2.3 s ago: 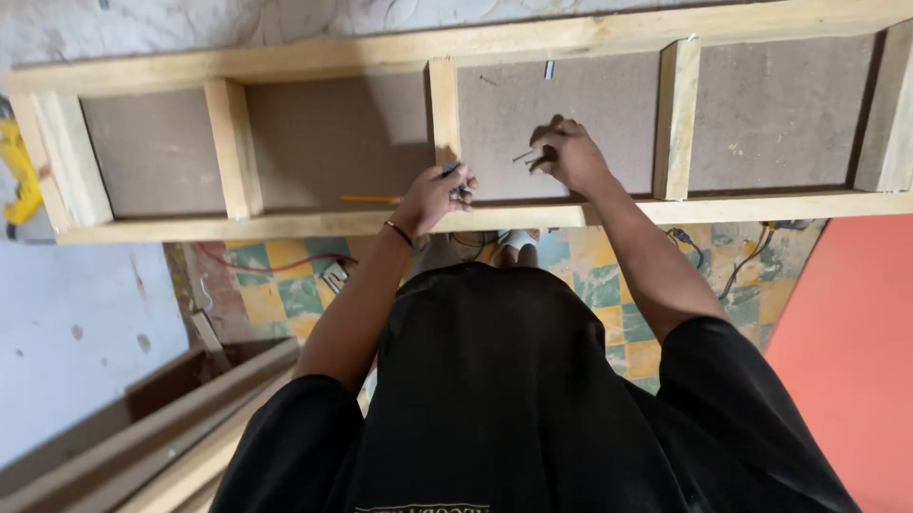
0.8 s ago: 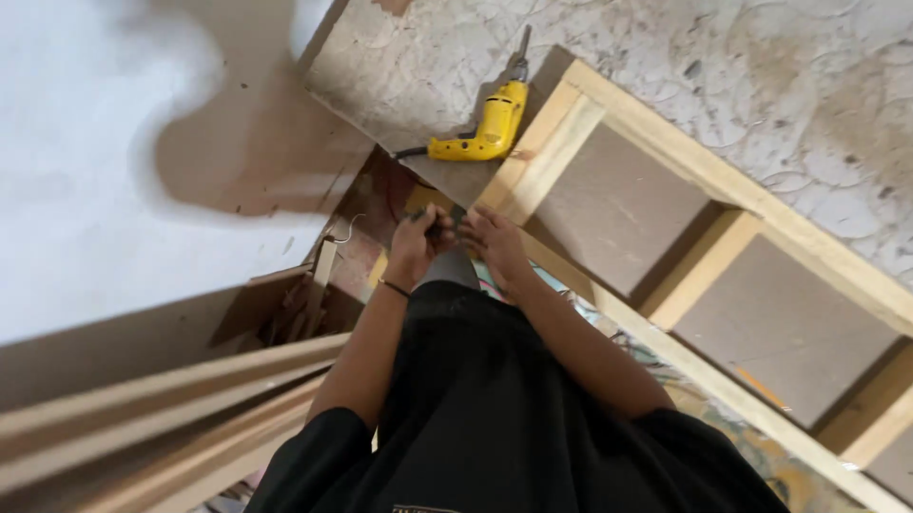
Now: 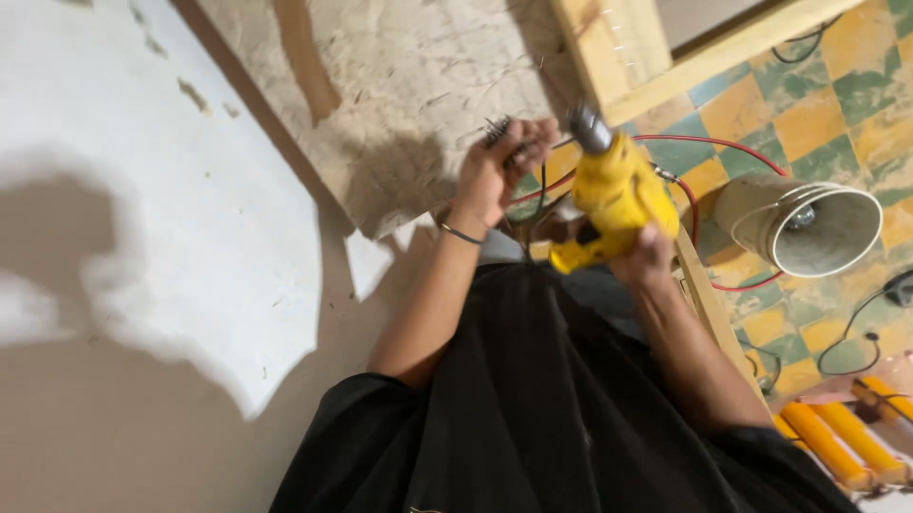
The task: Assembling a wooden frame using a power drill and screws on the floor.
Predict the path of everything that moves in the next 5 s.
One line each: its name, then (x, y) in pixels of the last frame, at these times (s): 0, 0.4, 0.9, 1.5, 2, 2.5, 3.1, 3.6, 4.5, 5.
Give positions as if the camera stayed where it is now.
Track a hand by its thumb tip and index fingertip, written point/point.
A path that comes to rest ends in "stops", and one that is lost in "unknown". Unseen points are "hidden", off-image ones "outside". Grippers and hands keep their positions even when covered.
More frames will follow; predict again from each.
yellow power drill: (616, 197) (653, 258) (638, 262) (636, 253) (641, 287) (638, 264) (631, 202) (613, 175) (696, 250) (698, 230)
bunch of black screws: (499, 134) (554, 116) (580, 136) (611, 124) (580, 70) (752, 88) (742, 68) (737, 68) outside (664, 62)
wooden frame with backing panel: (678, 40) (678, 40) (678, 40) (678, 40) outside outside outside stops
left hand: (515, 119)/(531, 126) (568, 107)/(583, 106) (599, 142)/(604, 140) (628, 130)/(635, 113) (596, 54)/(594, 56) (774, 85)/(771, 75) (763, 78)/(754, 90) (744, 91)/(740, 96) outside/(877, 1) (680, 66)/(698, 58)
right hand: (653, 207)/(617, 170) (655, 297)/(674, 236) (616, 294)/(652, 273) (630, 269)/(655, 247) (655, 308)/(647, 276) (645, 290)/(646, 264) (626, 212)/(648, 209) (600, 178)/(628, 189) (681, 274)/(702, 256) (687, 252)/(721, 226)

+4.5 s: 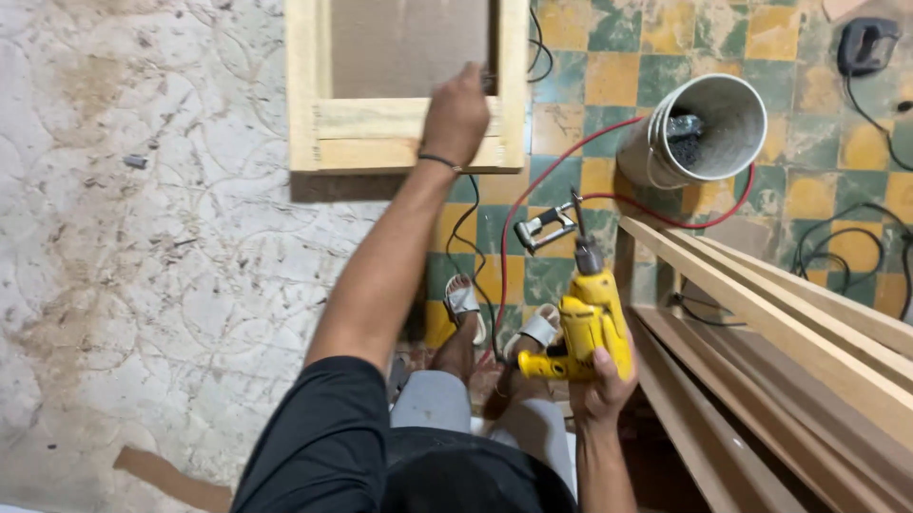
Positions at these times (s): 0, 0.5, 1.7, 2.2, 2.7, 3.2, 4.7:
yellow power drill: (593, 322) (567, 319) (590, 176) (595, 174) (566, 165) (568, 145) (585, 161)
bunch of black screws: (484, 77) (401, 261) (437, 160) (438, 152) (390, 69) (385, 51) (458, 155)
left hand: (473, 89)/(480, 92) (415, 250)/(419, 235) (446, 141)/(446, 137) (447, 135)/(449, 135) (392, 66)/(399, 61) (403, 54)/(412, 47) (468, 130)/(475, 139)
right hand: (602, 360)/(607, 318) (573, 352)/(580, 295) (593, 193)/(601, 158) (602, 191)/(609, 156) (580, 186)/(579, 153) (579, 167)/(575, 124) (592, 179)/(595, 144)

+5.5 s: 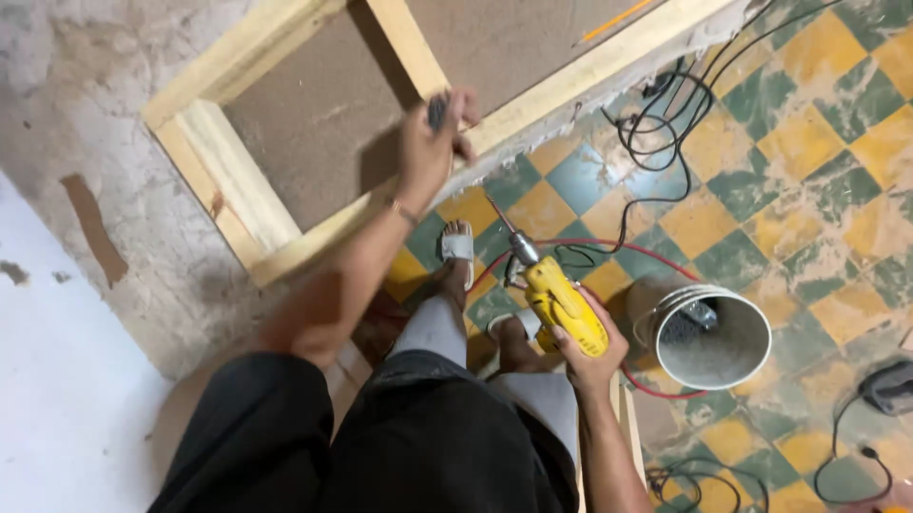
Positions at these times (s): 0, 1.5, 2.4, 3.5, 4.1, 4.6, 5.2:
yellow power drill: (562, 304) (554, 287) (616, 292) (785, 175) (781, 147) (851, 162) (855, 217)
bunch of black screws: (437, 111) (469, 176) (473, 110) (713, 22) outside outside (756, 56)
left hand: (468, 107)/(479, 104) (487, 179)/(496, 183) (511, 100)/(510, 90) (734, 10)/(733, 18) outside outside (789, 39)/(787, 55)
right hand: (556, 332)/(580, 292) (542, 309)/(579, 281) (608, 317)/(637, 278) (778, 193)/(815, 173) (775, 176)/(792, 155) (834, 185)/(866, 152) (837, 248)/(873, 209)

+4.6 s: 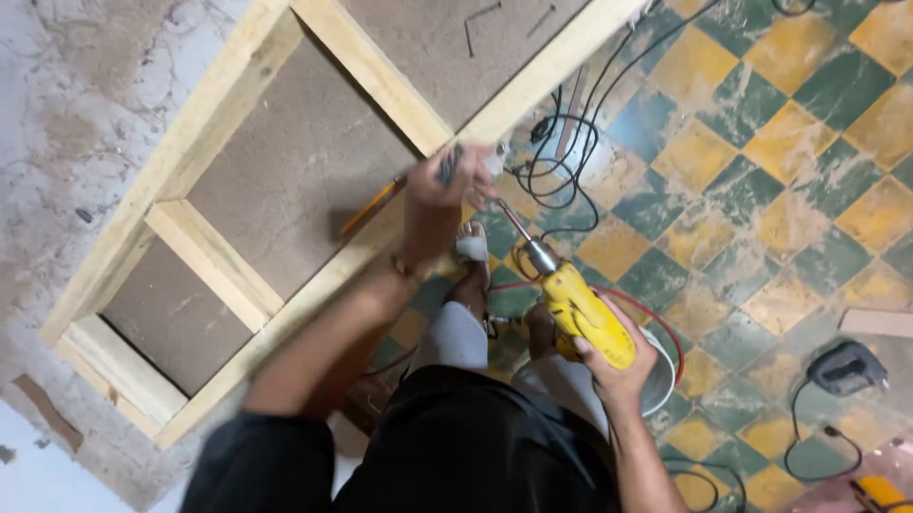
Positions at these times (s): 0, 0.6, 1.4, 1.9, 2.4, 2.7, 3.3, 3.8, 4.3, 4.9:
yellow power drill: (585, 313) (609, 350) (594, 313) (578, 291) (549, 265) (526, 208) (594, 323) (579, 315) (566, 312) (536, 282)
bunch of black screws: (448, 167) (488, 235) (482, 202) (458, 238) (480, 73) (439, 40) (437, 82) (464, 214) (453, 205) (430, 169)
wooden frame with backing panel: (357, 107) (357, 107) (357, 107) (357, 107) (322, 115) (290, 105) (301, 89) (340, 88) stops
left hand: (470, 155)/(491, 153) (504, 225)/(522, 220) (497, 189)/(511, 188) (472, 210)/(487, 217) (471, 75)/(476, 66) (445, 51)/(448, 43) (446, 68)/(439, 79) (476, 201)/(491, 196) (470, 189)/(485, 190) (448, 165)/(461, 156)
right hand: (568, 340)/(600, 298) (593, 384)/(625, 339) (591, 334)/(618, 301) (567, 314)/(597, 275) (540, 287)/(563, 242) (530, 243)/(544, 198) (616, 339)/(583, 302) (595, 357)/(589, 284) (552, 341)/(579, 294) (529, 301)/(566, 273)

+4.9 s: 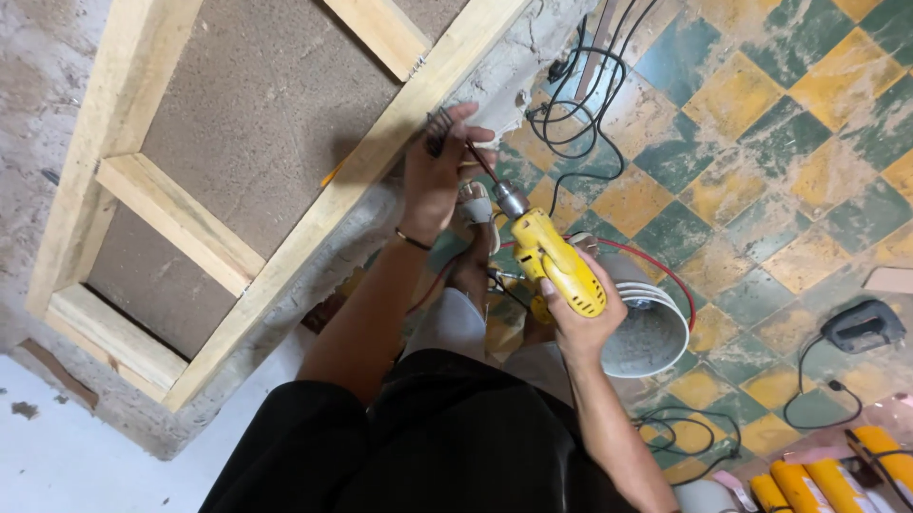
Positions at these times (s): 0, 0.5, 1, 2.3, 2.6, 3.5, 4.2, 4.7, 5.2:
yellow power drill: (553, 262) (554, 259) (526, 236) (899, 139) (891, 55) outside outside outside outside
bunch of black screws: (438, 131) (434, 176) hidden outside outside outside outside outside outside
left hand: (459, 127)/(475, 115) (457, 151)/(466, 168) (454, 27)/(458, 15) outside outside outside outside outside outside
right hand: (546, 284)/(587, 253) (539, 280)/(577, 247) (517, 265)/(544, 231) (881, 170)/outside (906, 70)/outside outside outside outside outside

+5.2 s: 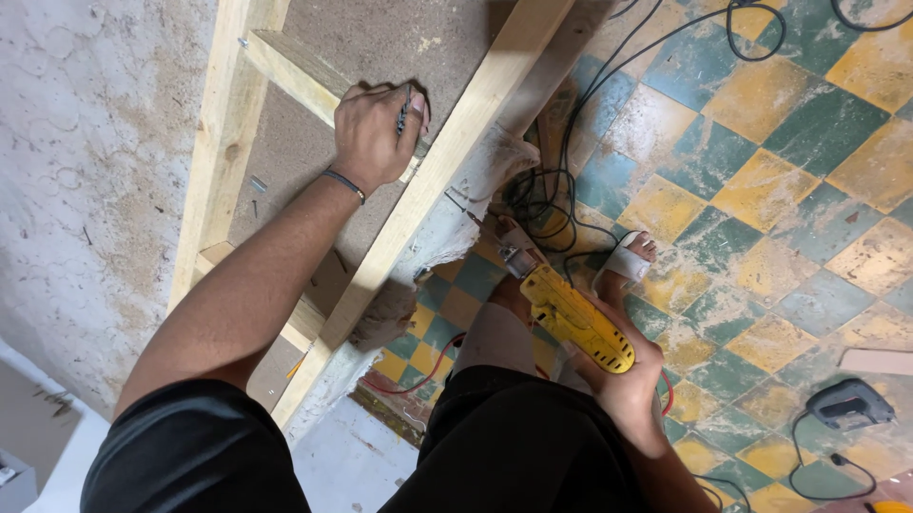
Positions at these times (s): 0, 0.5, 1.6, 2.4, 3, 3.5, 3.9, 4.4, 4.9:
yellow power drill: (573, 318) (570, 310) (568, 315) (545, 302) (633, 359) (672, 369) (638, 352) (601, 304) (596, 282)
bunch of black screws: (404, 117) (404, 112) (424, 135) (426, 142) (463, 251) (536, 300) (526, 271) (489, 223) (446, 245)
left hand: (416, 96)/(413, 129) (416, 96)/(414, 124) (427, 117)/(429, 121) (436, 130)/(438, 125) (474, 223)/(486, 212) (529, 275)/(559, 266) (521, 242)/(544, 234) (486, 193)/(509, 189) (459, 210)/(484, 218)
right hand: (567, 352)/(589, 298) (566, 347)/(588, 295) (563, 349)/(587, 296) (541, 336)/(562, 287) (619, 388)/(645, 335) (665, 404)/(687, 356) (631, 381)/(664, 340) (595, 325)/(621, 285) (592, 303)/(616, 262)

